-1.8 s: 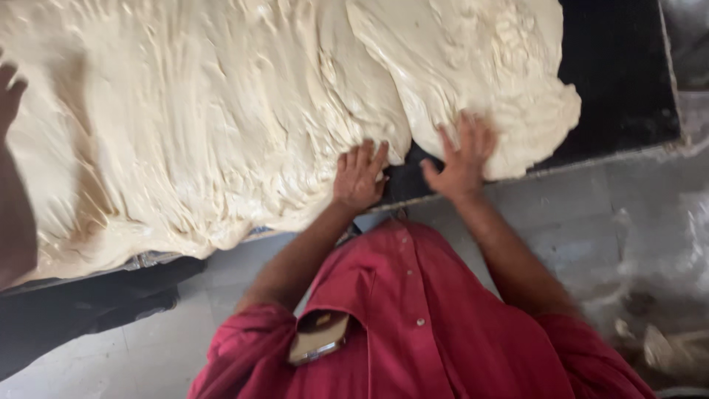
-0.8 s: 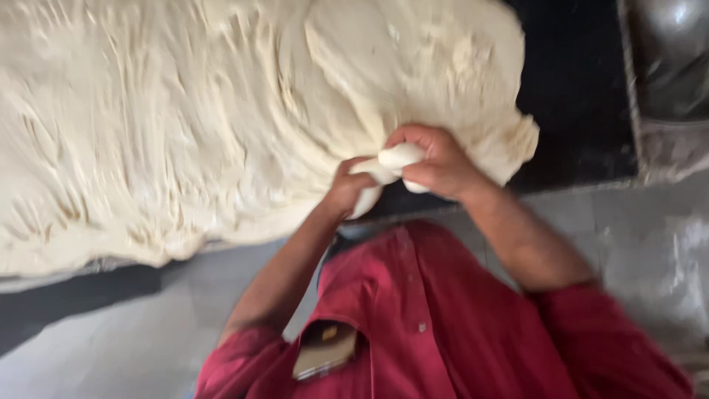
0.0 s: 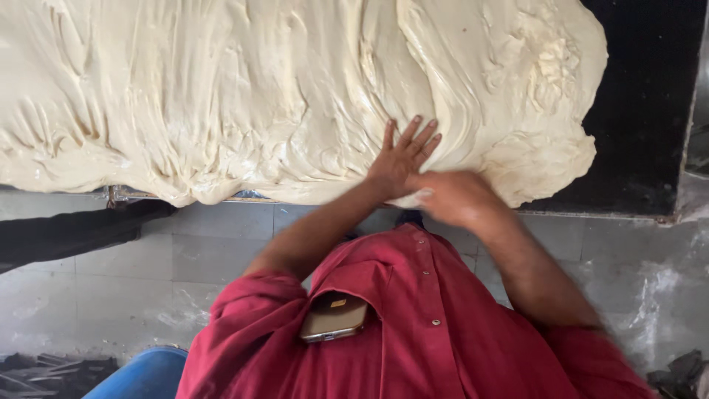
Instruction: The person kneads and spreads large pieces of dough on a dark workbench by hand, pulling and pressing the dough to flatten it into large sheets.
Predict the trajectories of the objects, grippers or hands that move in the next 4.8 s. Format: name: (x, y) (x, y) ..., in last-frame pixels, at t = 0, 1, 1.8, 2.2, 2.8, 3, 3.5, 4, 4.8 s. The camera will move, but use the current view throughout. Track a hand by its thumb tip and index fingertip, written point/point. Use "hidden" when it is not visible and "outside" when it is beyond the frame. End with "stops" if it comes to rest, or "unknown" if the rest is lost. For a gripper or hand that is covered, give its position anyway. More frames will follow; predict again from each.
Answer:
large sheet of pale dough: (299, 94) (316, 71) (326, 59) (317, 57) (320, 64) (318, 52) (333, 64) (313, 62) (351, 57)
left hand: (437, 175)/(441, 131) (426, 43)/outside (425, 13)/outside outside outside outside outside outside outside
right hand: (426, 202)/(418, 184) (417, 35)/outside outside outside outside outside outside outside outside

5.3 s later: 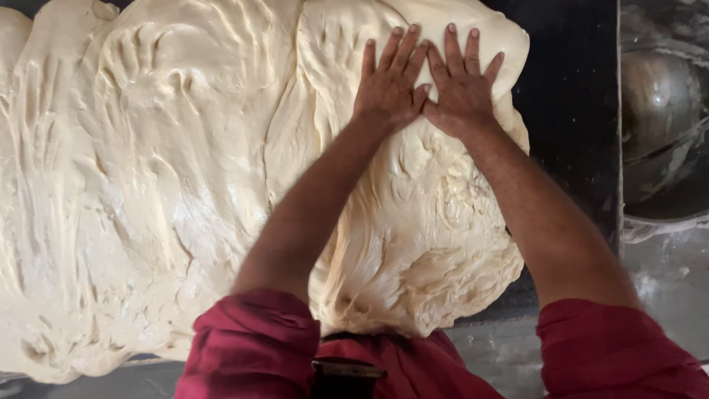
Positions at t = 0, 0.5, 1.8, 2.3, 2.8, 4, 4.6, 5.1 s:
large sheet of pale dough: (244, 177) (255, 173) (255, 199) (201, 213) (191, 197) (206, 175) (191, 180) (157, 183)
left hand: (439, 72)/(433, 18) (437, 52)/(410, 45) (463, 261)/(466, 212) (370, 222)/(359, 193) (351, 224)/(336, 173) (304, 61)/(278, 13) (335, 80)/(301, 31) (291, 164)/(262, 110)
right hand: (419, 90)/(434, 36) (411, 69)/(429, 39) (461, 235)/(487, 193) (408, 247)/(428, 203) (337, 223)/(346, 168) (307, 63)/(307, 8) (292, 36)/(317, 11) (277, 115)/(284, 66)

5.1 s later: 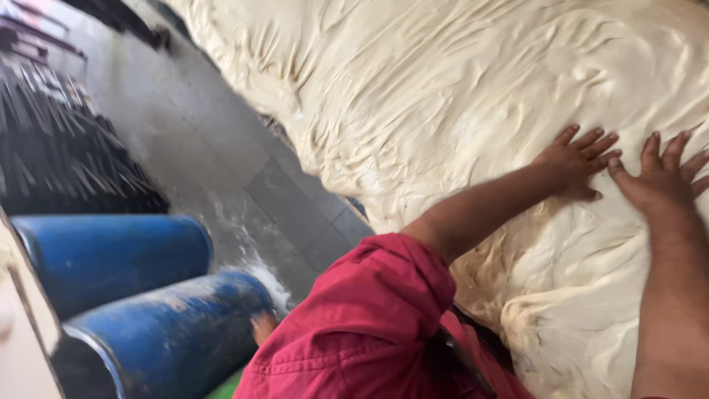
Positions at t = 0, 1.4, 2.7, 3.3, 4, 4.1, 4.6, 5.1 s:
large sheet of pale dough: (465, 122) (514, 207) (521, 186) (524, 166) (487, 151) (477, 151) (442, 129) (388, 79)
left hand: (598, 206)/(619, 152) (499, 296)/(522, 259) (642, 303)/(666, 256) outside (516, 236)/(527, 225) (461, 193)/(461, 152) (374, 171)/(361, 135) (352, 168)/(358, 130)
right hand: (605, 160)/(653, 134) (522, 321)/(578, 306) (657, 349)/(694, 350) outside (624, 316)/(680, 313) (590, 302)/(643, 295) (377, 190)/(402, 155) (332, 147)/(348, 114)

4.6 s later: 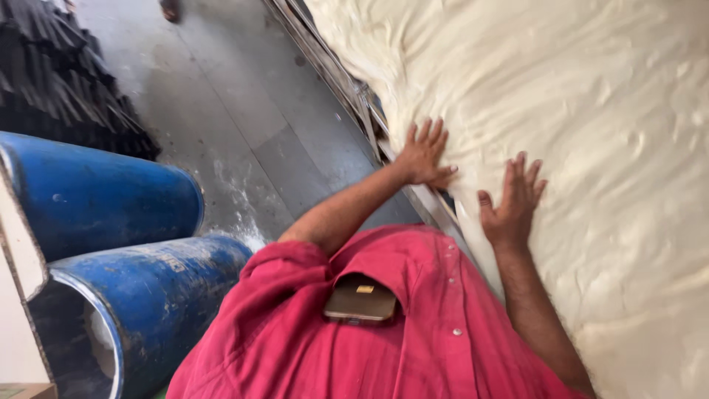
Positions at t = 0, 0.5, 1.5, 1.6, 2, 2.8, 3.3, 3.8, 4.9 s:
large sheet of pale dough: (554, 144) (505, 79) (451, 30) (456, 9) outside outside outside outside outside
left hand: (456, 169)/(445, 129) (434, 161)/(445, 123) (388, 62)/(393, 18) (380, 68)/(387, 35) outside outside outside outside (344, 41)/(344, 15)
right hand: (475, 191)/(509, 161) (426, 135)/(449, 105) (376, 74)/(398, 40) (383, 71)/(402, 44) outside outside outside outside (348, 37)/(364, 3)

